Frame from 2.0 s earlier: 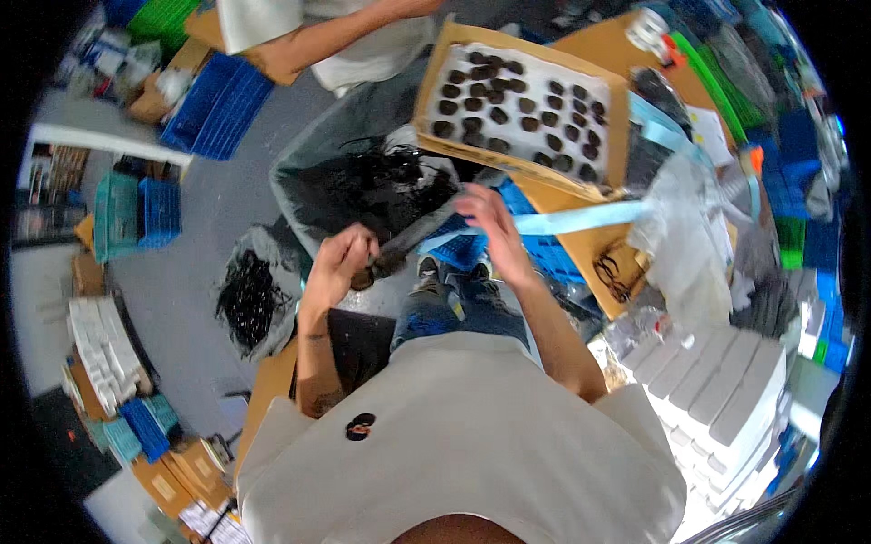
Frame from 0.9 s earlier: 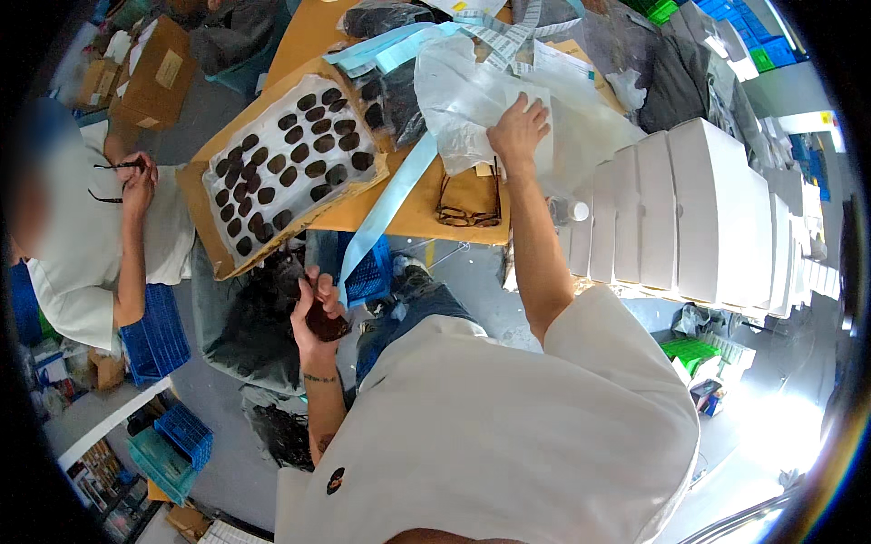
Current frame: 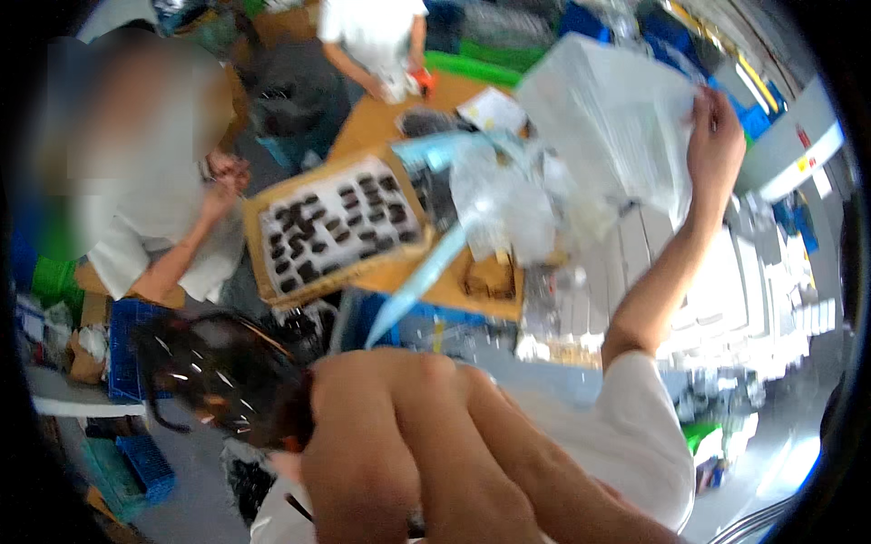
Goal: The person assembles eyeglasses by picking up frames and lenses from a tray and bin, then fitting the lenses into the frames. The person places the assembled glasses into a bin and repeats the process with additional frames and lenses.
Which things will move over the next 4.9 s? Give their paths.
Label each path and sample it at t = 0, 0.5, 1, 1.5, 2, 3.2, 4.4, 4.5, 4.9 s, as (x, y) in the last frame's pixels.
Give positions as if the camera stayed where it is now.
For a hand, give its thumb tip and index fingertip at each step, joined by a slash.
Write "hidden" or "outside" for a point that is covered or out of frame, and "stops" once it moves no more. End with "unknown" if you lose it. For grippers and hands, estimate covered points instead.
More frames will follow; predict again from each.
tortoiseshell sunglasses frame: (245, 388) (320, 285) (352, 370) (418, 372) (422, 382) (352, 278) (316, 257) (314, 253) (295, 262)
translucent white liner sheet: (610, 125) (466, 197) (377, 331) (439, 340) (440, 343) (330, 237) (324, 229) (326, 230) (322, 238)
black pen: hidden hidden hidden (537, 363) (566, 369) (448, 95) hidden hidden hidden
left hand: (386, 429)/(424, 465) (297, 264)/(290, 254) (364, 371)/(355, 346) (425, 363)/(429, 362) (422, 370)/(427, 369) (364, 261)/(361, 260) (316, 252)/(309, 241) (312, 246)/(307, 237) (293, 260)/(285, 252)
right hand: (701, 94)/(700, 86) (388, 294)/(385, 283) (399, 402)/(398, 387) (516, 362)/(521, 361) (551, 367)/(552, 366) (449, 92)/(449, 100) (360, 218)/(358, 228) stops

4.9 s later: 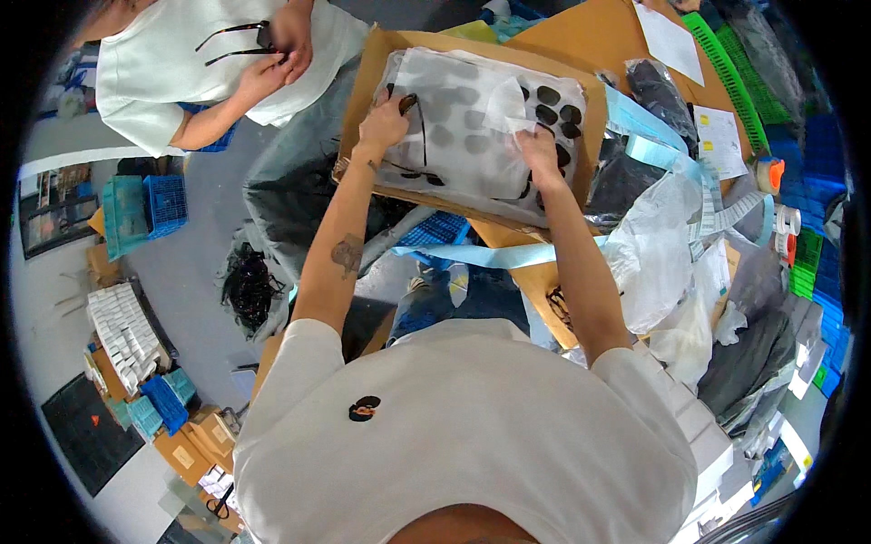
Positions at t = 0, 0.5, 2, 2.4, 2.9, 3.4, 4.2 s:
tortoiseshell sunglasses frame: (408, 120) (406, 118) (378, 269) (428, 352) (446, 376) (429, 370) (414, 315)
translucent white liner sheet: (456, 120) (457, 116) (474, 132) stops
left hand: (406, 117)/(403, 100) (396, 110)/(390, 100) (389, 236)/(388, 263) (447, 339)/(447, 346) (464, 367)/(469, 363) (442, 363)/(449, 359) (437, 297)/(441, 299)
right hand: (516, 129)/(510, 130) (512, 131)/(520, 127) (519, 196)/(530, 181) (502, 380)/(503, 371) (699, 245)/(705, 243) (680, 235)/(684, 237) (690, 292)/(704, 302)

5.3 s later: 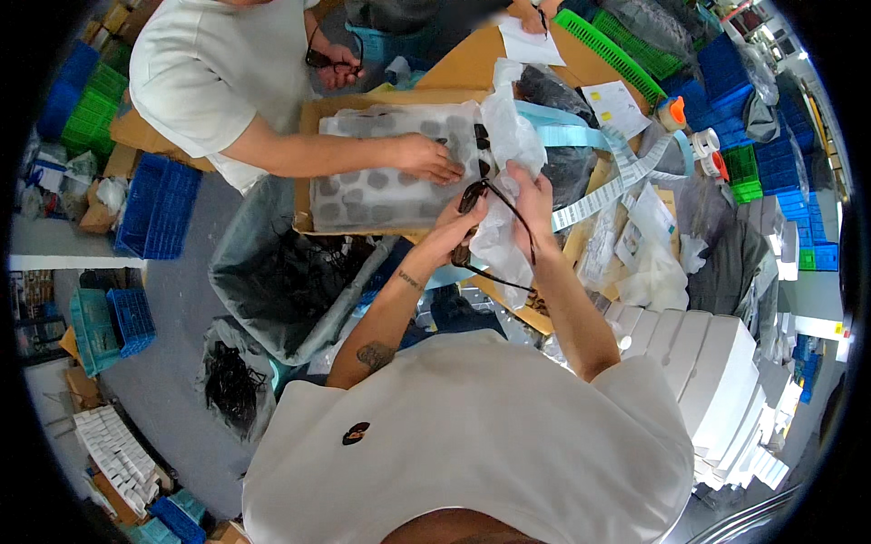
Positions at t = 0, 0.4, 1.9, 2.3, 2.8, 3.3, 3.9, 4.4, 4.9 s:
tortoiseshell sunglasses frame: (470, 224) (460, 233) (469, 254) (452, 273) (405, 267) (393, 279) (366, 293) (406, 215) (435, 190)
crumpled translucent white sheet: (510, 177) (509, 196) (630, 241) stops
dark tinted lens: hidden hidden hidden hidden hidden hidden (479, 156) (461, 128) (451, 132)
left hand: (488, 196)/(488, 198) (479, 217)/(471, 207) (485, 241)/(478, 246) (475, 287)/(457, 280) (396, 275)/(410, 264) (398, 293)/(400, 279) (346, 276)/(364, 279) (403, 223)/(411, 231) (434, 192)/(436, 208)
right hand: (518, 159)/(510, 158) (513, 149)/(506, 152) (592, 196)/(598, 181) (463, 268)/(449, 241) (410, 297)/(398, 280) (405, 293)/(398, 286) (470, 163)/(478, 151) (467, 130)/(467, 122) (458, 130)/(458, 124)

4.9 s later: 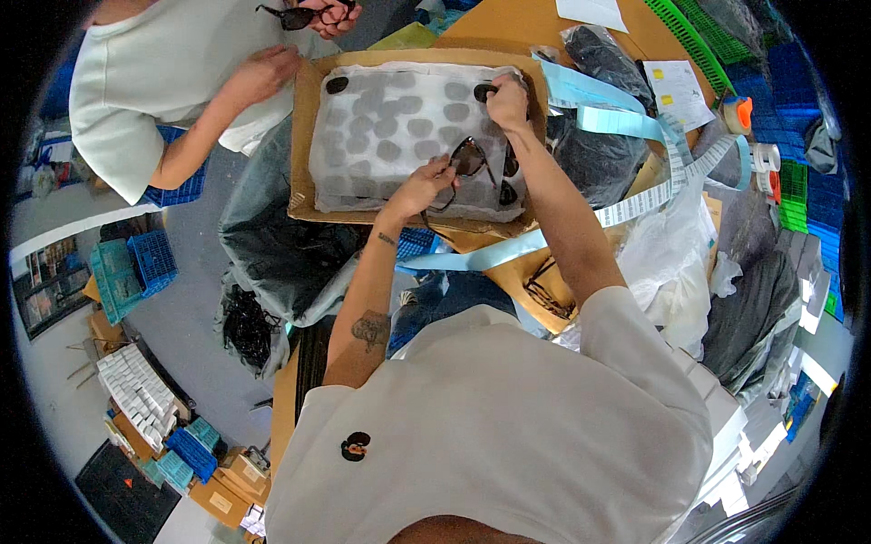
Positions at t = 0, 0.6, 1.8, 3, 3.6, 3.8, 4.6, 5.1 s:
tortoiseshell sunglasses frame: (456, 166) (413, 167) (355, 236) (554, 284) (565, 279) (556, 285) stops
tortoiseshell sunglasses frame: hidden hidden hidden hidden hidden hidden (263, 370) (351, 301)
dark tinted lens: (485, 92) (461, 91) stops
dark tinted lens: hidden hidden (443, 109) hidden hidden hidden (368, 80) (368, 80)
left hand: (454, 171)/(455, 187) (409, 177)/(411, 192) (342, 235)/(365, 229) (497, 345)/(504, 309) (317, 255)/(315, 250) (373, 220)/(365, 219) (231, 347)/(254, 359) (349, 317)/(353, 284)
right hand: (492, 92)/(493, 83) (462, 92)/(467, 84) (435, 109)/(439, 112) (526, 296)/(529, 280) (565, 274)/(581, 262) (518, 312)/(528, 301) (338, 267)/(337, 267) (356, 318)/(347, 308)

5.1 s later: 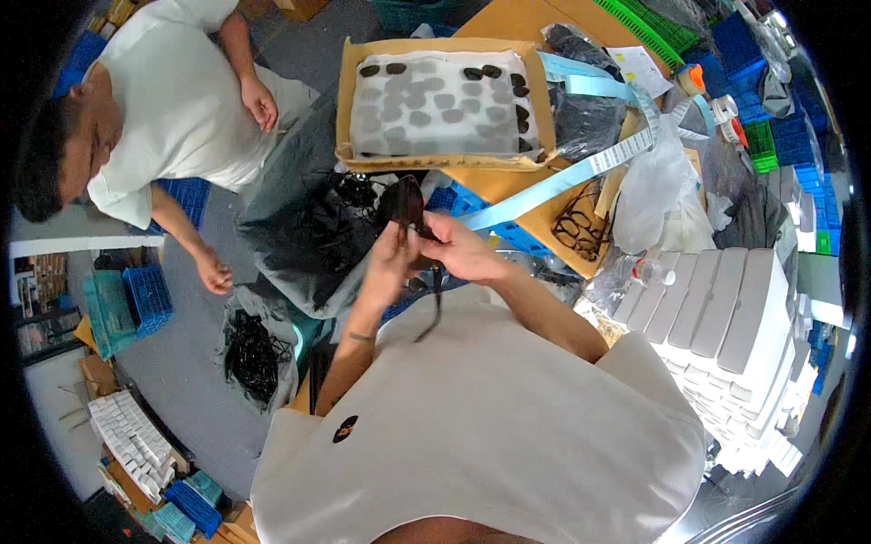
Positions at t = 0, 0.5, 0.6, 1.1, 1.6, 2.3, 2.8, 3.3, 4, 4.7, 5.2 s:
tortoiseshell sunglasses frame: (408, 218) (427, 135) (401, 129) (410, 188) (457, 157) (450, 146) (369, 196) (366, 189) (573, 243) (584, 226) (590, 216)
dark tinted lens: hidden (460, 148) (475, 129) (488, 94) (494, 89) stops
dark tinted lens: hidden hidden hidden hidden hidden (482, 139) (389, 85) (368, 88) stops
left hand: (408, 230)/(409, 202) (426, 126)/(444, 122) (402, 121)/(418, 115) (411, 177)/(422, 173) (451, 120)/(447, 127) (457, 133)/(463, 125) (355, 182)/(371, 179) (376, 183)/(378, 180) (531, 253)/(550, 214) (460, 242)/(460, 233) (383, 210)/(377, 215)
right hand: (413, 238)/(402, 229) (469, 172)/(459, 137) (480, 153)/(469, 121) (484, 90)/(492, 87) (468, 161)/(459, 148) (465, 148)/(461, 132) (388, 89)/(390, 86) (424, 58)/(423, 54) (570, 251)/(573, 242) (539, 193)/(532, 181) (472, 297)/(463, 292)

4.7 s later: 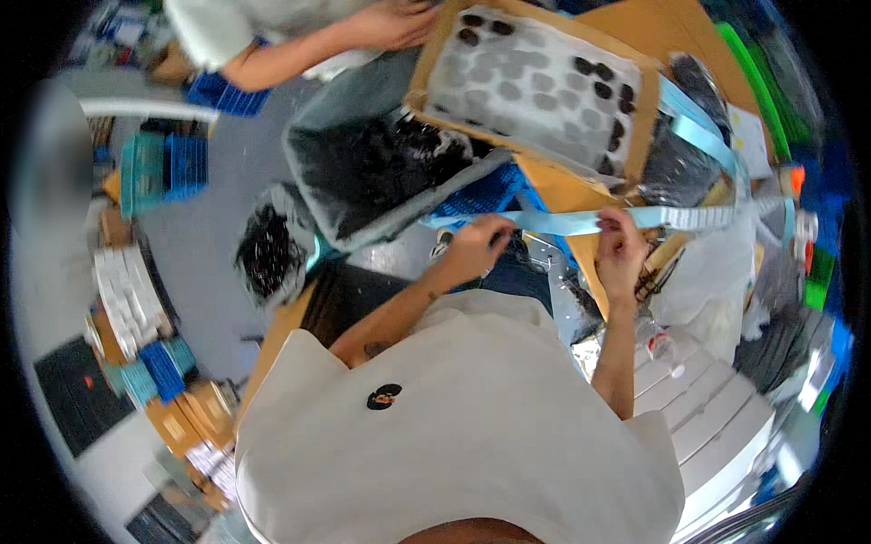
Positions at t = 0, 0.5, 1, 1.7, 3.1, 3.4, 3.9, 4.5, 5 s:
dark brown sunglasses frame: hidden hidden (401, 160) (352, 188) (463, 182) (502, 144) (454, 150) (434, 173) (431, 186)
dark tinted lens: hidden hidden hidden hidden hidden hidden (598, 127) (557, 100) (508, 78)
left hand: (506, 237)/(510, 227) (445, 159)/(437, 160) (394, 154)/(407, 165) (326, 187)/(329, 201) (473, 194)/(482, 173) (505, 155)/(511, 141) (438, 134)/(451, 123) (434, 170)/(439, 158) (432, 185)/(438, 172)
right hand: (606, 227)/(604, 213) (494, 292)/(488, 284) (463, 275)/(459, 265) (410, 212)/(414, 215) (468, 204)/(457, 187) (503, 163)/(501, 147) (589, 133)/(593, 124) (565, 108)/(567, 99) (516, 83)/(520, 75)

